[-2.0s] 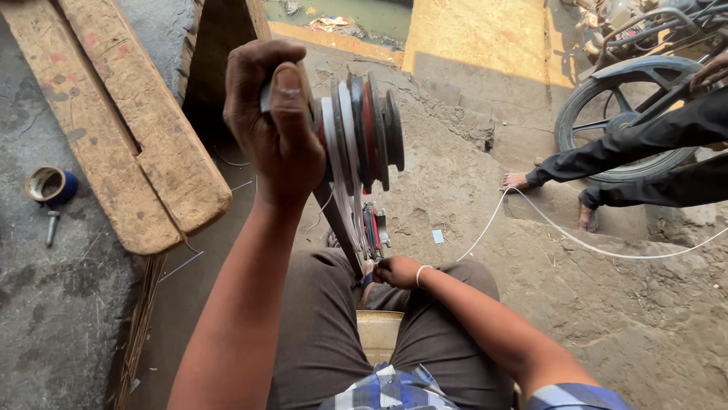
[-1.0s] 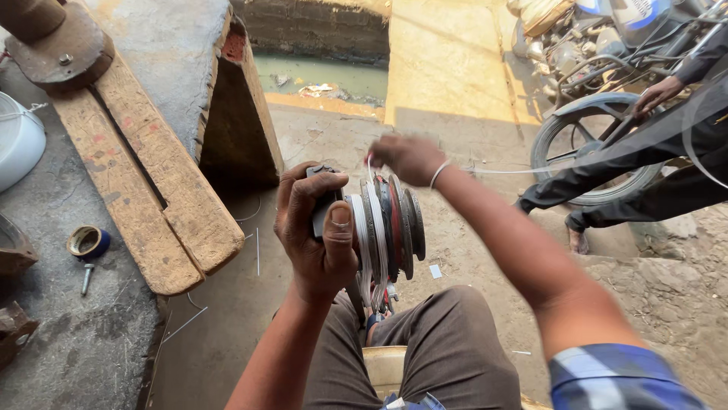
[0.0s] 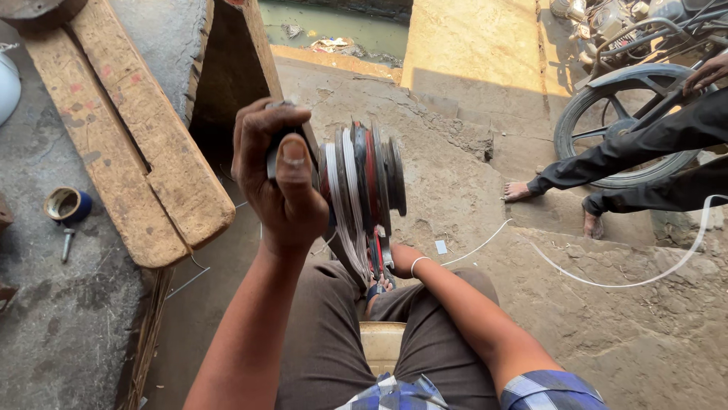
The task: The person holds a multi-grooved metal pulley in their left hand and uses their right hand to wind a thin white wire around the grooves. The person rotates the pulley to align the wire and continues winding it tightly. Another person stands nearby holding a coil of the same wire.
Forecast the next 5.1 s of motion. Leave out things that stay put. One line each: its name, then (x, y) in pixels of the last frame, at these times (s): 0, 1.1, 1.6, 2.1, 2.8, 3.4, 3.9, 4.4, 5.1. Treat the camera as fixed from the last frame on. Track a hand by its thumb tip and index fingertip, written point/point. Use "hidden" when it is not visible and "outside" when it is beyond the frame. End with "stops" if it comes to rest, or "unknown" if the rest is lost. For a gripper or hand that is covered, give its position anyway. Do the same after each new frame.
multi-grooved metal pulley jig: (350, 182) (389, 242) (357, 239) (373, 163) (399, 200) (383, 218) (368, 211) (359, 183) (388, 189)
thin white wire: (483, 244) (394, 135) (539, 299) (540, 285) (415, 139) (387, 95) (473, 208) (479, 252) (413, 173)
small red cloth: hidden (398, 103) (387, 215) (381, 279) (429, 97) (409, 14) hidden hidden (446, 115)
left hand: (292, 140)/(303, 119) (363, 209)/(361, 177) (283, 240)/(297, 200) (331, 98)/(335, 84) (373, 147)/(372, 130) (350, 180)/(350, 154) (322, 200)/(326, 161) (306, 133)/(317, 118) (355, 133)/(355, 117)
right hand: (386, 267)/(382, 258) (412, 95)/(404, 104) (363, 258)/(355, 240) (385, 281)/(380, 282) (445, 92)/(455, 85) (416, 17)/outside (372, 225)/(365, 226) (387, 278)/(387, 276) (476, 126)/(515, 92)

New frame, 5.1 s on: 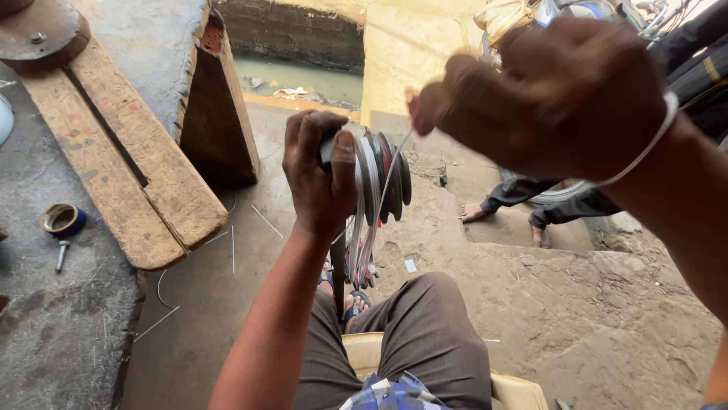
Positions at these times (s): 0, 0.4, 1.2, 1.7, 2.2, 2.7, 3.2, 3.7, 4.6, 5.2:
multi-grooved metal pulley jig: (373, 182) (369, 227) (338, 192) (357, 155) (376, 201) (348, 238) (331, 202) (356, 152) (345, 236) (334, 180)
thin white wire: (394, 162) (360, 179) (498, 283) (499, 275) (407, 142) (435, 208) (435, 263) (560, 271) (457, 224) (491, 293)
small red cloth: (416, 114) (359, 165) (375, 239) (384, 286) (442, 80) (413, 192) (398, 250) (389, 285) (368, 296) (360, 301)
left hand: (345, 135)/(343, 124) (341, 211)/(337, 183) (275, 172)/(284, 152) (321, 101)/(324, 97) (351, 164)/(349, 147) (303, 230)/(305, 199) (270, 180)/(281, 162) (320, 101)/(321, 93) (304, 224)/(306, 193) (278, 140)/(288, 127)
right hand: (439, 120)/(465, 94) (366, 161)/(360, 167) (352, 284)/(348, 288) (385, 286)/(391, 294) (434, 95)/(444, 96) (349, 230)/(341, 216) (359, 287)/(353, 283) (392, 285)/(399, 291) (357, 226)/(350, 205) (359, 306)/(356, 307)

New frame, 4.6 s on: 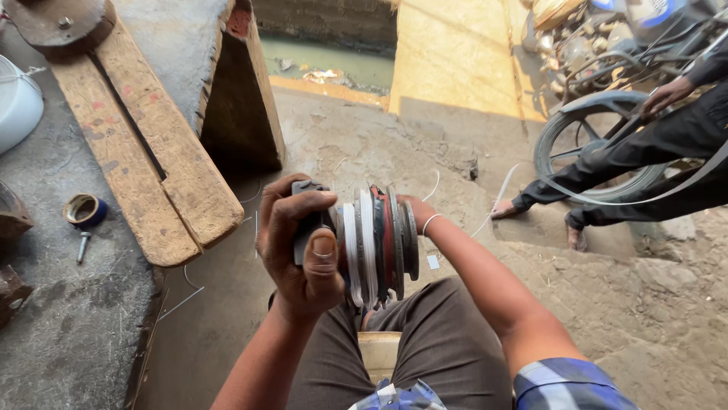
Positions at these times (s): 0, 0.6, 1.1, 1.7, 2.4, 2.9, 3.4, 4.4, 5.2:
multi-grooved metal pulley jig: (367, 246) (357, 179) (369, 167) (393, 167) (389, 219) (387, 238) (342, 215) (390, 192) (340, 210)
thin white wire: (483, 223) (515, 296) (519, 293) (633, 264) (405, 240) (383, 191) (480, 257) (408, 188) (538, 319)
small red cloth: (385, 292) (376, 294) (376, 288) (415, 287) (429, 202) (388, 175) (394, 170) (424, 143) hidden
left hand: (323, 233)/(326, 195) (298, 134)/(309, 119) (328, 112)/(332, 101) (366, 107)/(364, 98) (363, 185)/(359, 160) (362, 219)/(358, 188) (280, 204)/(290, 176) (364, 148)/(361, 131) (274, 188)/(287, 164)
right hand: (376, 220)/(370, 198) (375, 300)/(372, 300) (381, 284)/(376, 290) (407, 274)/(414, 291) (442, 182)/(436, 174) (389, 173)/(385, 174) (374, 275)/(366, 270) (436, 143)/(453, 125) (367, 261)/(363, 254)

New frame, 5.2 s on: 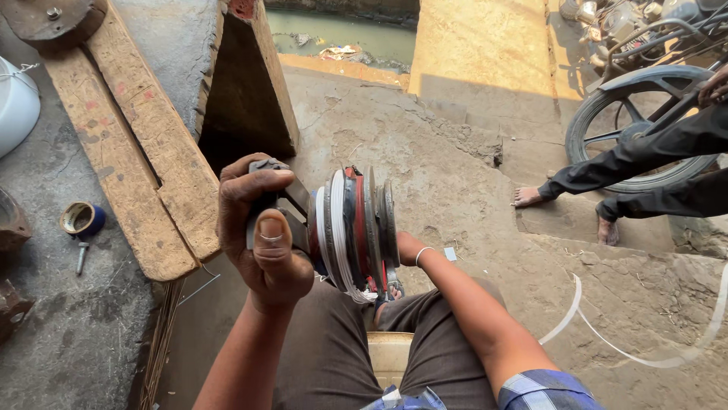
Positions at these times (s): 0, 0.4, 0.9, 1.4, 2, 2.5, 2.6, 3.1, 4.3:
multi-grooved metal pulley jig: (346, 230) (342, 182) (393, 181) (397, 266) (341, 254) (346, 204) (360, 181) (368, 212) (342, 289)
thin white wire: (563, 321) (552, 291) (635, 209) (407, 106) (493, 238) (484, 239) (498, 246) (395, 230) (500, 304)
small red cloth: hidden hidden hidden (426, 23) (402, 216) (395, 267) (394, 277) (405, 197) (382, 260)
left hand: (270, 210)/(287, 177) (278, 136)/(290, 117) (357, 123)/(358, 111) (368, 229)/(364, 200) (266, 248)/(283, 207) (276, 172)/(291, 145) (303, 131)/(312, 112) (327, 163)/(331, 146) (404, 236)/(373, 227)
right hand: (381, 255)/(377, 247) (378, 277)/(376, 277) (444, 263)/(467, 246) (437, 12)/(444, 22) (380, 262)/(373, 247) (386, 271)/(380, 264) (392, 280)/(390, 282) (407, 200)/(445, 179) (383, 260)/(378, 258)

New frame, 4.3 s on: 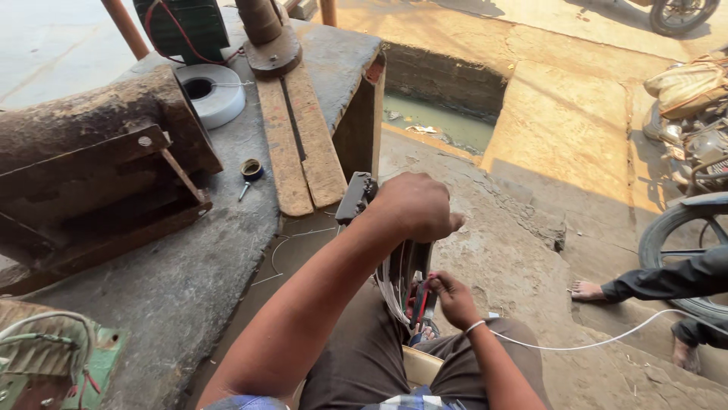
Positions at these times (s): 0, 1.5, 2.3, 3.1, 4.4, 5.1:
multi-grooved metal pulley jig: (400, 256) (404, 274) (401, 270) (403, 271) (397, 256) (406, 227)
thin white wire: (546, 347) (559, 328) (534, 309) (581, 316) (594, 335) (589, 302)
small red cloth: (432, 280) (442, 301) (431, 302) (465, 240) hidden hidden
left hand: (458, 219)/(433, 215) (428, 201)/(420, 191) (420, 202)/(414, 194) (424, 208)/(417, 199) (417, 209)/(422, 196) (382, 238)/(397, 180)
right hand: (433, 280)/(429, 278) (445, 297)/(435, 279) (431, 303)/(428, 297) (467, 246)/(469, 238) (424, 222)/(412, 219) (428, 216)/(421, 216)

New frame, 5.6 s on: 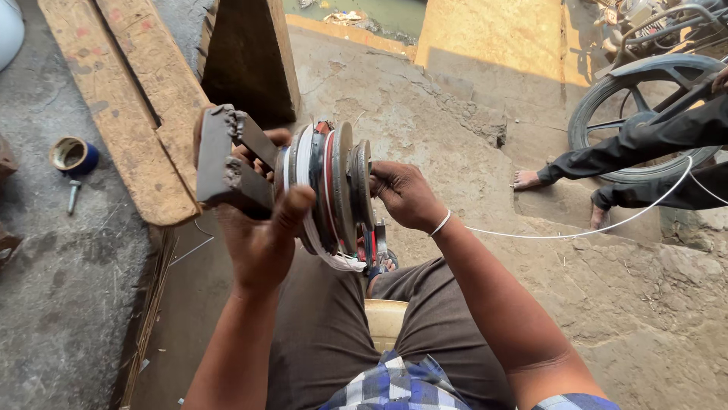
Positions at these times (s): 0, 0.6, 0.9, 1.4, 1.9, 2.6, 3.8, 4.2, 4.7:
multi-grooved metal pulley jig: (321, 188) (368, 130) (364, 104) (378, 130) (381, 177) (364, 156) (369, 166) (351, 157) (352, 101)
thin white wire: (518, 236) (490, 230) (492, 250) (414, 155) (395, 108) (473, 216) (525, 140) (482, 237) (532, 274)
small red cloth: hidden hidden hidden (443, 115) (401, 89) hidden hidden hidden hidden
left hand: (300, 194)/(264, 143) (336, 95)/(339, 93) (335, 63)/(331, 69) (355, 85)/(335, 77) (356, 152)/(340, 129) (333, 127)/(332, 113) (343, 136)/(339, 124) (311, 128)/(311, 113) (317, 60)/(307, 64)
right hand: (371, 181)/(370, 183) (400, 236)/(400, 236) (392, 253)/(398, 256) (457, 96)/(495, 86) (399, 88)/(402, 95) (394, 231)/(391, 227) (403, 132)/(388, 128) (384, 217)/(377, 213) (388, 252)/(393, 252)

